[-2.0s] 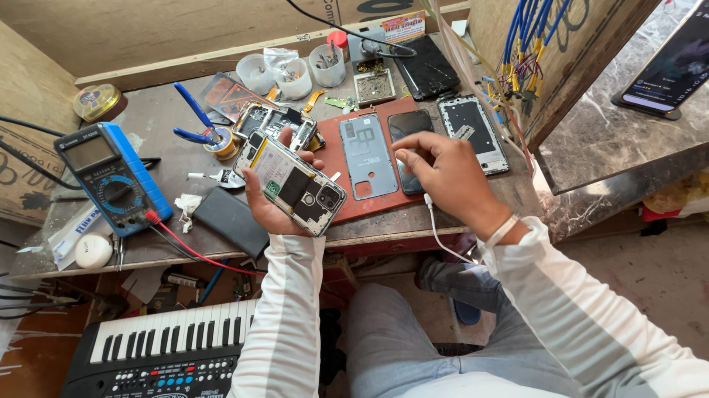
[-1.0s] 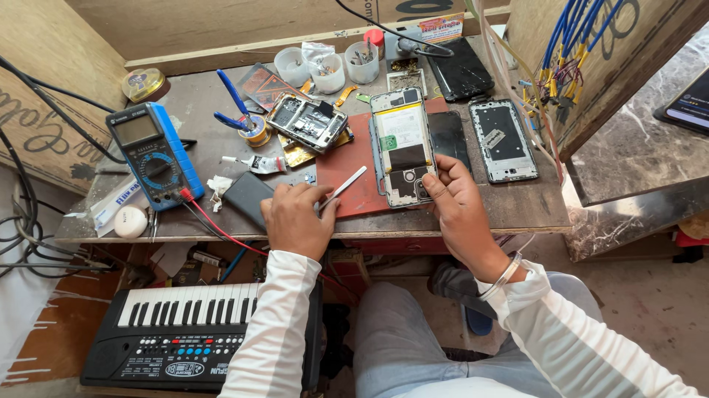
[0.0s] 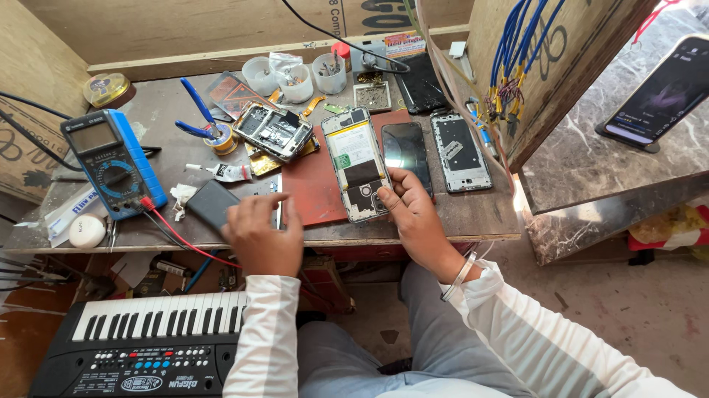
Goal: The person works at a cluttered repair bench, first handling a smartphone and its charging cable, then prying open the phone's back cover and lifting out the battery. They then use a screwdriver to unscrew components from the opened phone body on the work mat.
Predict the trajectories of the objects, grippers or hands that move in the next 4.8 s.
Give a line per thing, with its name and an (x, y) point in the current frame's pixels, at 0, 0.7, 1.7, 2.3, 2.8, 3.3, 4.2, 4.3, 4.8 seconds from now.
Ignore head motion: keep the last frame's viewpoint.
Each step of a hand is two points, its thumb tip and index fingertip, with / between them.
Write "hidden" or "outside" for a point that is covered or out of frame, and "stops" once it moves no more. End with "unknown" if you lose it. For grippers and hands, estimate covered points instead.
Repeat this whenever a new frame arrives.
opened smartphone with exposed battery: (358, 165) (337, 173) (335, 176) (334, 176) (331, 177) (314, 174) (308, 171) (311, 172) (355, 184)
black smartphone with cracked screen: (405, 154) (405, 154) (404, 159) (452, 151) (464, 156) stops
grey phone back cover: (362, 157) (362, 157) (362, 157) (362, 157) (362, 157) (362, 157) (372, 148) (371, 151) (372, 137)
white charging cable: (487, 250) hidden (420, 235) (474, 234) (473, 234) (463, 236) stops
left hand: (293, 204)/(286, 196) (355, 190)/(335, 161) (343, 195)/(324, 169) (341, 198)/(321, 171) (335, 197)/(318, 171) (315, 197)/(296, 165) (310, 192)/(294, 164) (312, 193)/(295, 162) (335, 186)/(334, 159)
right hand: (378, 183)/(372, 166) (367, 198)/(357, 171) (395, 191)/(427, 125) (465, 162)/(465, 139) (472, 175)/(479, 152) (459, 203)/(478, 166) (403, 178)/(389, 167) (404, 167)/(382, 159) (418, 142)/(405, 134)

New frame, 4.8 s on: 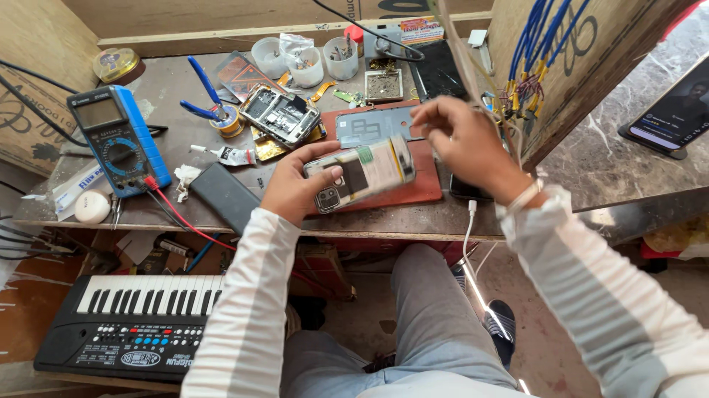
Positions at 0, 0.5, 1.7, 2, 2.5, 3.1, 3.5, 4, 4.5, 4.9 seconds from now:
opened smartphone with exposed battery: (361, 174) (378, 177) stops
left hand: (341, 175)/(342, 148) (347, 174)/(351, 156) (360, 211)/(349, 205) (361, 212)/(350, 207) unknown
right hand: (429, 134)/(416, 125) (439, 183)/(430, 175) (393, 234)/(391, 226) (395, 235)/(393, 228) stops

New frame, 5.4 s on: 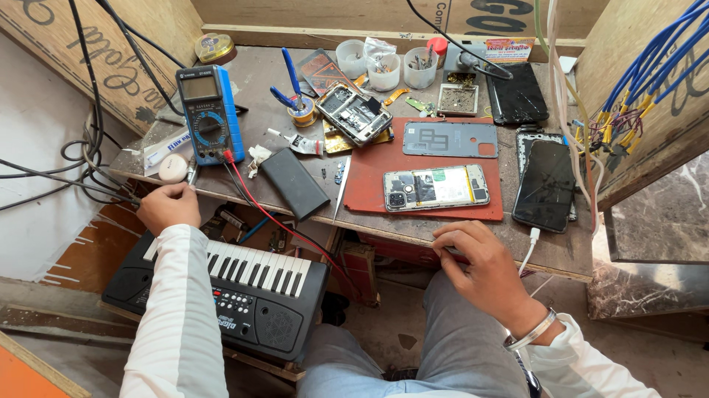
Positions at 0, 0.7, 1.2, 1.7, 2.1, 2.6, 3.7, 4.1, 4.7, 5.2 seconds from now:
silver screwdriver with pink cap: (193, 177) (255, 219) (458, 239) (479, 233) (503, 188) (438, 164) (422, 176) (420, 178) (424, 169) (424, 176)
thin metal pry tool: (188, 175) (242, 224) (429, 250) (355, 164) (367, 163) (363, 168) stops
left hand: (194, 171)/(185, 172) (222, 259)/(219, 255) (381, 272)/(385, 264) (339, 178)/(335, 174) (369, 196)/(361, 180) (422, 218)/(402, 150) (416, 215)/(404, 156) (418, 214)/(405, 161) (418, 215)/(407, 167) (417, 215)/(406, 168)
right hand: (440, 253)/(440, 246) (436, 253)/(436, 240) (483, 231)/(457, 230) (499, 223)/(475, 226) (482, 200)/(488, 167) (428, 181)/(471, 124) (404, 190)/(423, 153) (409, 187)/(425, 156) stops

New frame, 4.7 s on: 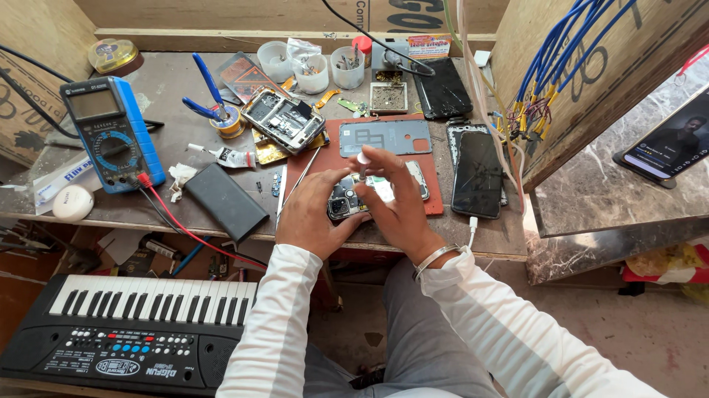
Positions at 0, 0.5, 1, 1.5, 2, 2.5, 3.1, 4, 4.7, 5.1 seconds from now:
silver screwdriver with pink cap: (362, 172) (362, 180) (354, 176) (362, 178) (365, 173) (358, 178) (347, 183) (349, 186) (349, 180) (354, 176)
right hand: (358, 189)/(368, 156) (356, 191)/(368, 156) (355, 188)/(357, 151) (357, 189)/(361, 153) (368, 186)/(374, 145) (360, 193)/(361, 155) (343, 200)/(345, 162) (350, 198)/(353, 165) (351, 198)/(353, 160) (348, 195)/(358, 155)

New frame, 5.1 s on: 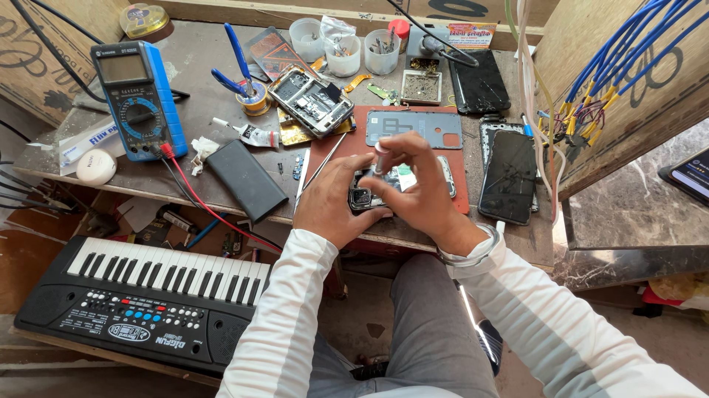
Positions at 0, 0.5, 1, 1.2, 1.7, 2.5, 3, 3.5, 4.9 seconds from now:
silver screwdriver with pink cap: (378, 166) (375, 174) (384, 164) (380, 154) (373, 155) (357, 155) (367, 157) (366, 164) (361, 159)
left hand: (387, 215)/(369, 154) (387, 215)/(368, 156) (387, 217)/(371, 151) (388, 215)/(361, 143) (388, 210)/(351, 135) (386, 209)/(343, 128) stops
right hand: (369, 185)/(384, 144) (376, 180)/(383, 143) (386, 173)/(398, 134) (380, 165)/(400, 126) (373, 171)/(383, 130) (356, 169)/(358, 135) (362, 166)/(374, 138) (370, 159)/(375, 134) (364, 178)/(367, 136)

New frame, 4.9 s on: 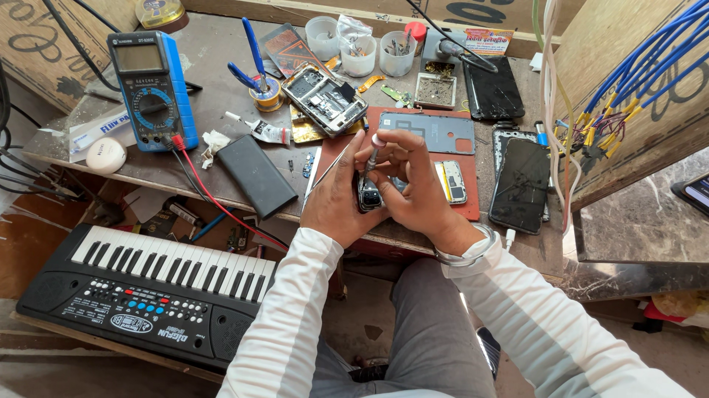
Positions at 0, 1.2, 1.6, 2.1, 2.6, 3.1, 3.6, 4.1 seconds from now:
silver screwdriver with pink cap: (371, 160) (376, 158) (375, 156) (381, 153) (378, 151) (366, 149) (374, 156) (376, 144)
left hand: (391, 210)/(358, 130) (395, 211)/(355, 129) (392, 210)/(355, 129) (397, 212)/(355, 129) (398, 210)/(352, 126) (398, 210)/(341, 123) stops
right hand: (373, 179)/(379, 138) (367, 170)/(386, 136) (366, 173)/(383, 134) (378, 166)/(396, 122) (379, 163)/(391, 120) (364, 161)/(371, 125) (374, 154)/(383, 126) (366, 156)/(386, 118)

